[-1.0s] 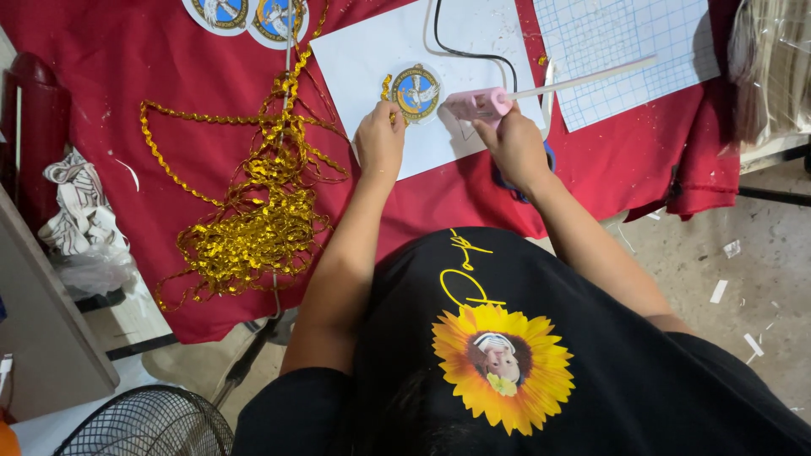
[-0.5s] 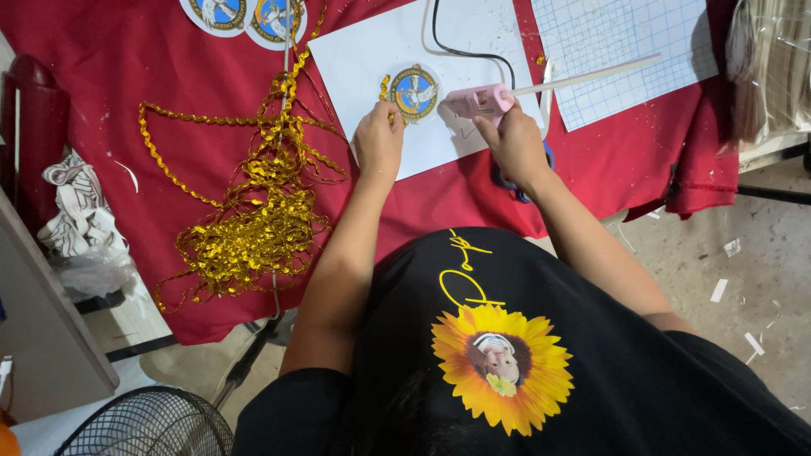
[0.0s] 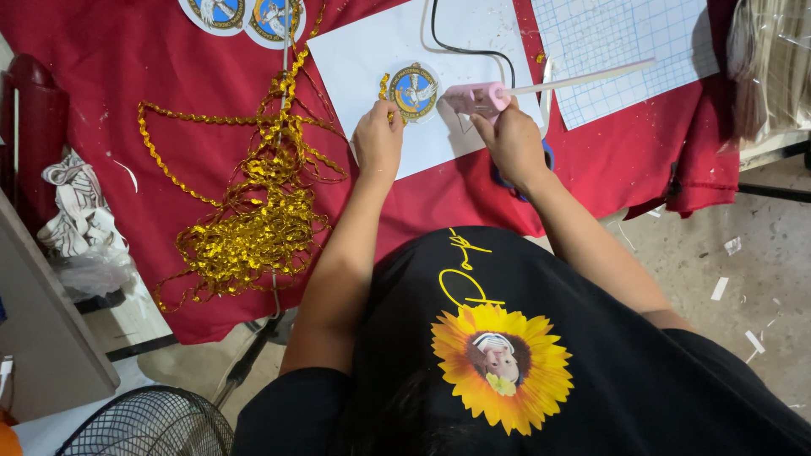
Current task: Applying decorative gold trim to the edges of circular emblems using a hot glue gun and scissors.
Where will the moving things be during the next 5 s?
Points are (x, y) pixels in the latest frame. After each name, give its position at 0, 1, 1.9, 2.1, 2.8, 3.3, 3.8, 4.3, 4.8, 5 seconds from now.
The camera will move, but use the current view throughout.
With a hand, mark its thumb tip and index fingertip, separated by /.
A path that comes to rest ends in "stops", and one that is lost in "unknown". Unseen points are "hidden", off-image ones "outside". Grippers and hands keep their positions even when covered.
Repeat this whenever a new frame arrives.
pink hot glue gun: (482, 100) (649, 56) (639, 56) stops
gold sequin trim strand: (385, 99) (387, 109) (403, 129) (407, 129) (407, 124) (406, 123) (403, 122) stops
left hand: (396, 113)/(391, 111) (401, 121)/(395, 116) (396, 138)/(397, 129) (400, 145)/(401, 129) (402, 146)/(406, 125) stops
right hand: (475, 120)/(495, 107) (651, 68)/(649, 80) (416, 144)/(414, 155) (425, 149)/(424, 149) (433, 126)/(438, 125) (431, 117)/(440, 122) (427, 115)/(439, 119) (425, 117)/(436, 120) (428, 115)/(436, 111) (424, 116)/(435, 112)

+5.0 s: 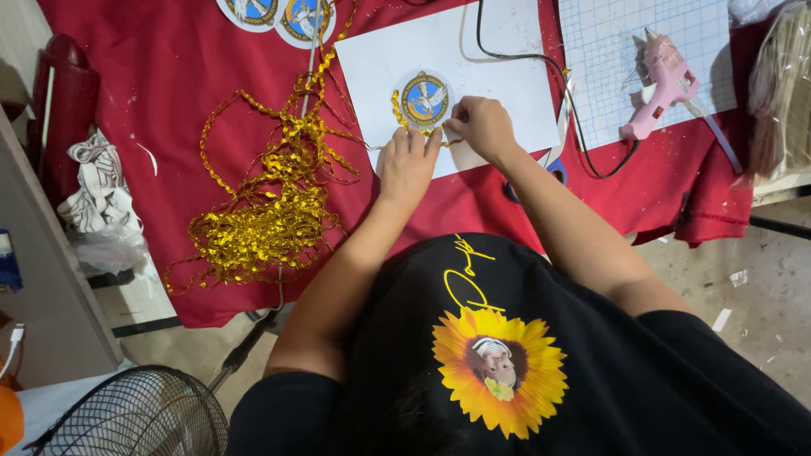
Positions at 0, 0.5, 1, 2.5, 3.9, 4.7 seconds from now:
left hand: (426, 150)/(435, 128) (427, 151)/(432, 128) (428, 148)/(438, 126) (434, 147)/(443, 124) (438, 143)/(448, 115) (438, 143)/(450, 115)
right hand: (449, 123)/(459, 120) (457, 121)/(459, 118) (452, 117)/(460, 111) (454, 115)/(463, 106) (456, 110)/(460, 101) (454, 98)/(462, 93)

